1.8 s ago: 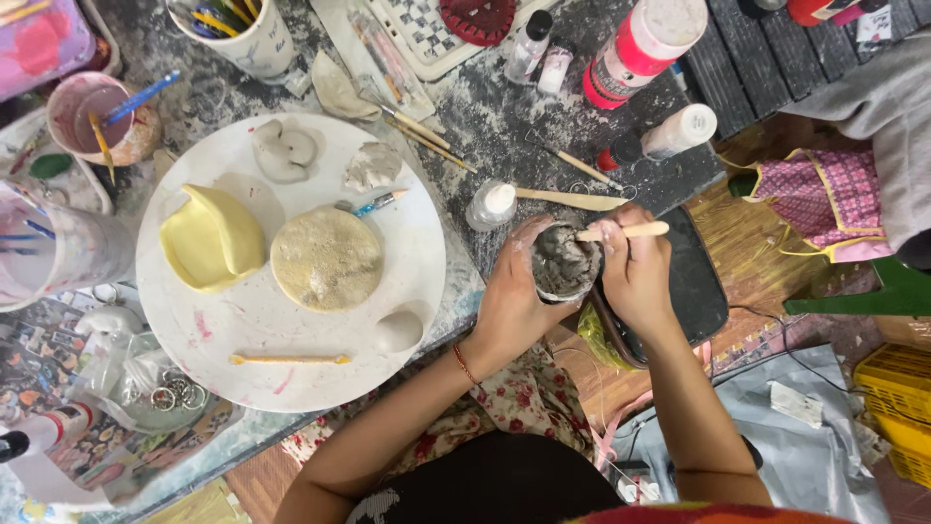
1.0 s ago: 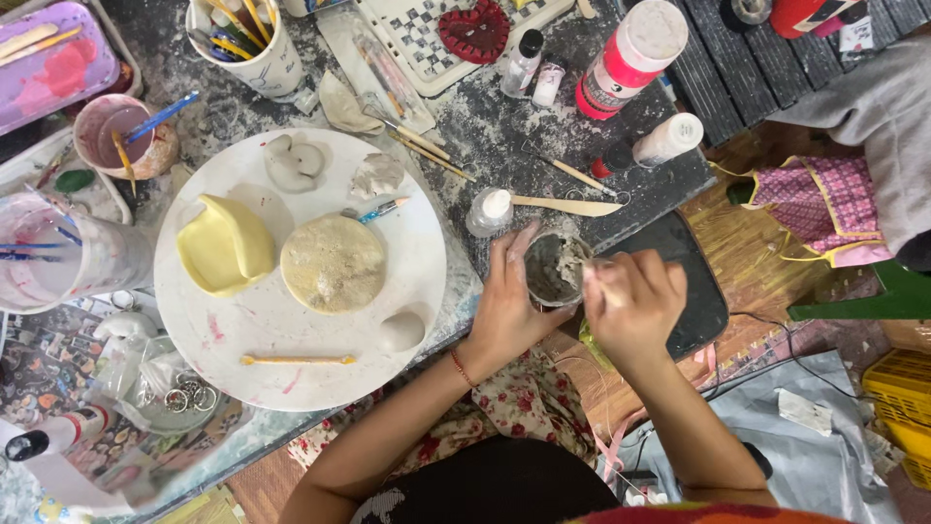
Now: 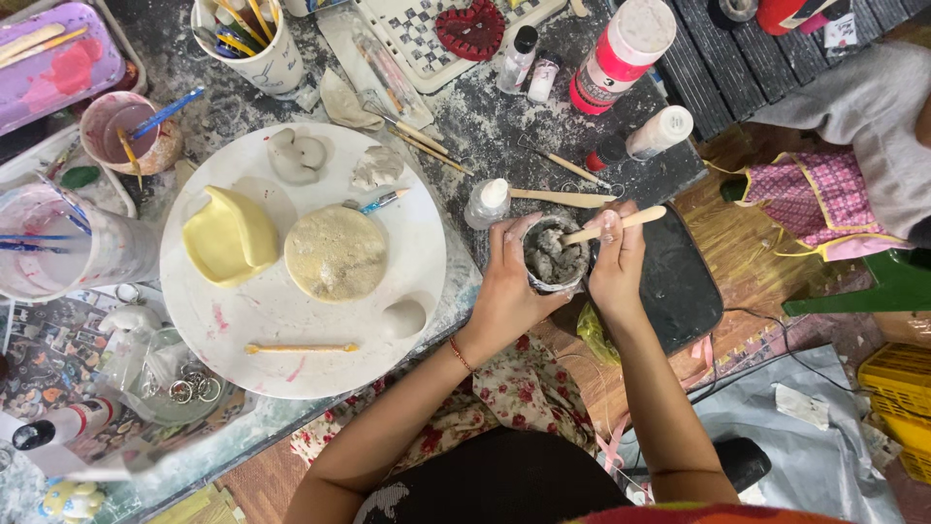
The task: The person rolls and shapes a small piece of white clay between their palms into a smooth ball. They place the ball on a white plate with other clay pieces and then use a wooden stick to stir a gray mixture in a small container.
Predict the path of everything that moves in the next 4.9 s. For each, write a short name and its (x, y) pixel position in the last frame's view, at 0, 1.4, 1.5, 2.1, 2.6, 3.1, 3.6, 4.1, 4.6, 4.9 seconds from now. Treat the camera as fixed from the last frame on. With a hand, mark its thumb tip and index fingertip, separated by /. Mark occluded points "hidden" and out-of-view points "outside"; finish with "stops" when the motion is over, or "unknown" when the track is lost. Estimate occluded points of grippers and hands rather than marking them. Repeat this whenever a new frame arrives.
wooden stick: (612, 224) (568, 260) (567, 266) (565, 274) (574, 255) (619, 265) (589, 331) (617, 316) (576, 350) (585, 363)
lump of pale gray clay: hidden hidden hidden hidden (538, 247) (577, 243) (532, 278) (573, 284) hidden hidden
left hand: (569, 293)/(535, 211) (567, 296)/(538, 213) (567, 296)/(538, 214) (567, 288)/(534, 207) (567, 291)/(529, 211) (573, 300)/(531, 222) (520, 227)/(530, 279) (508, 238)/(583, 267) (520, 247)/(532, 311) (519, 252)/(524, 318)
right hand: (610, 216)/(600, 224) (595, 269)/(572, 249) (581, 273)/(574, 254) (577, 276)/(585, 280) (591, 257)/(586, 250) (634, 282)/(624, 260) (585, 336)/(576, 330) (610, 326)/(626, 320) (576, 354)/(564, 351) (582, 369)/(582, 372)

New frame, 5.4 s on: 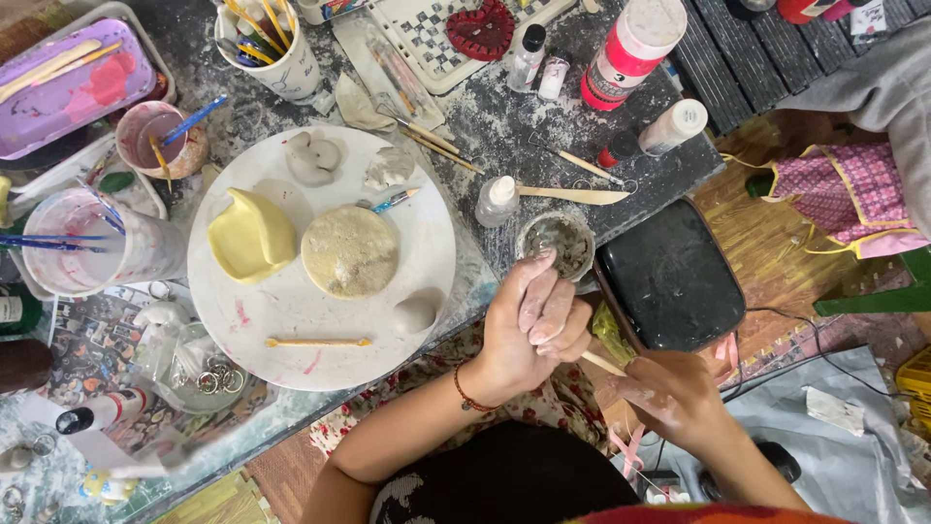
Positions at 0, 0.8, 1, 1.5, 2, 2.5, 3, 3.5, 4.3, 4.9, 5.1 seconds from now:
wooden stick: (605, 365) (674, 284) (654, 287) (620, 259) (576, 228) (626, 240) (633, 248) (648, 252) (584, 311) (588, 321) (599, 322)
lump of pale gray clay: hidden hidden (511, 295) (503, 286) hidden hidden hidden (518, 271) (513, 286) (519, 293) (521, 295)
left hand: (542, 253)/(522, 319) (478, 254)/(488, 293) (497, 255)/(497, 294) (551, 281)/(515, 264) (574, 291)/(542, 219) (572, 279)/(532, 204) (578, 295)/(524, 208) (504, 265)/(531, 245) (514, 242)/(530, 280) (522, 250)/(527, 296) (533, 265)/(525, 304)
right hand: (621, 394)/(617, 379) (677, 299)/(695, 288) (659, 291)/(680, 291) (607, 242)/(625, 244) (566, 226)/(579, 216) (624, 223)/(627, 232) (653, 232)/(643, 243) (691, 251)/(663, 261) (592, 317)/(588, 308) (588, 328)/(580, 316) (612, 335)/(606, 321)

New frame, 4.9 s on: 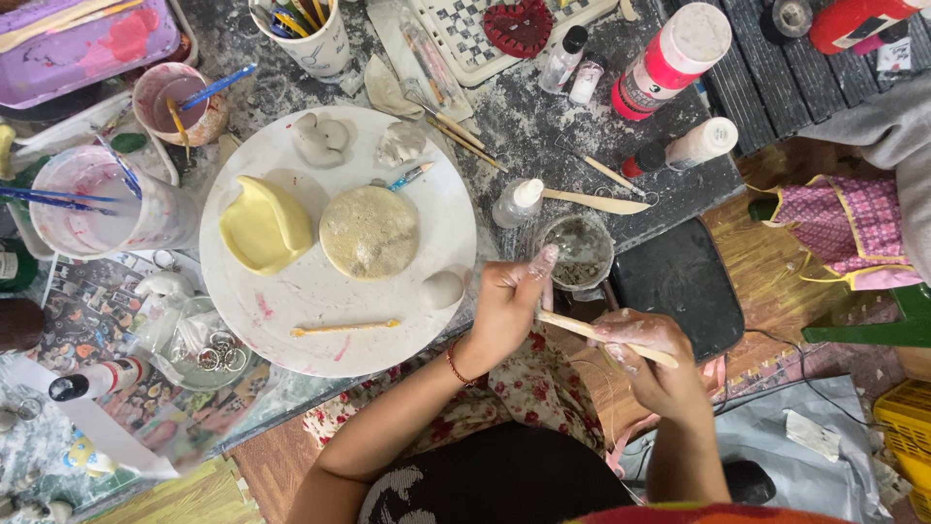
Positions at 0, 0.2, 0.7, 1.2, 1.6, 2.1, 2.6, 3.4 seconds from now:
wooden stick: (607, 336) (619, 338) (683, 290) (636, 257) (637, 283) stops
lump of pale gray clay: (541, 302) (543, 304) (547, 310) (528, 311) (540, 329) (505, 331) (449, 262) (156, 146)
left hand: (547, 259)/(547, 305) (560, 275)/(545, 314) (545, 274)/(557, 319) (509, 257)/(541, 306) (539, 320)/(559, 257) (519, 340)/(509, 328) (458, 293)/(447, 252) (156, 166)/(161, 119)
right hand: (608, 343)/(601, 331) (633, 352)/(629, 338) (713, 283)/(700, 292) (654, 253)/(667, 246) (565, 362)/(570, 306) (540, 321)/(531, 327) (494, 235)/(470, 233) (164, 106)/(172, 31)

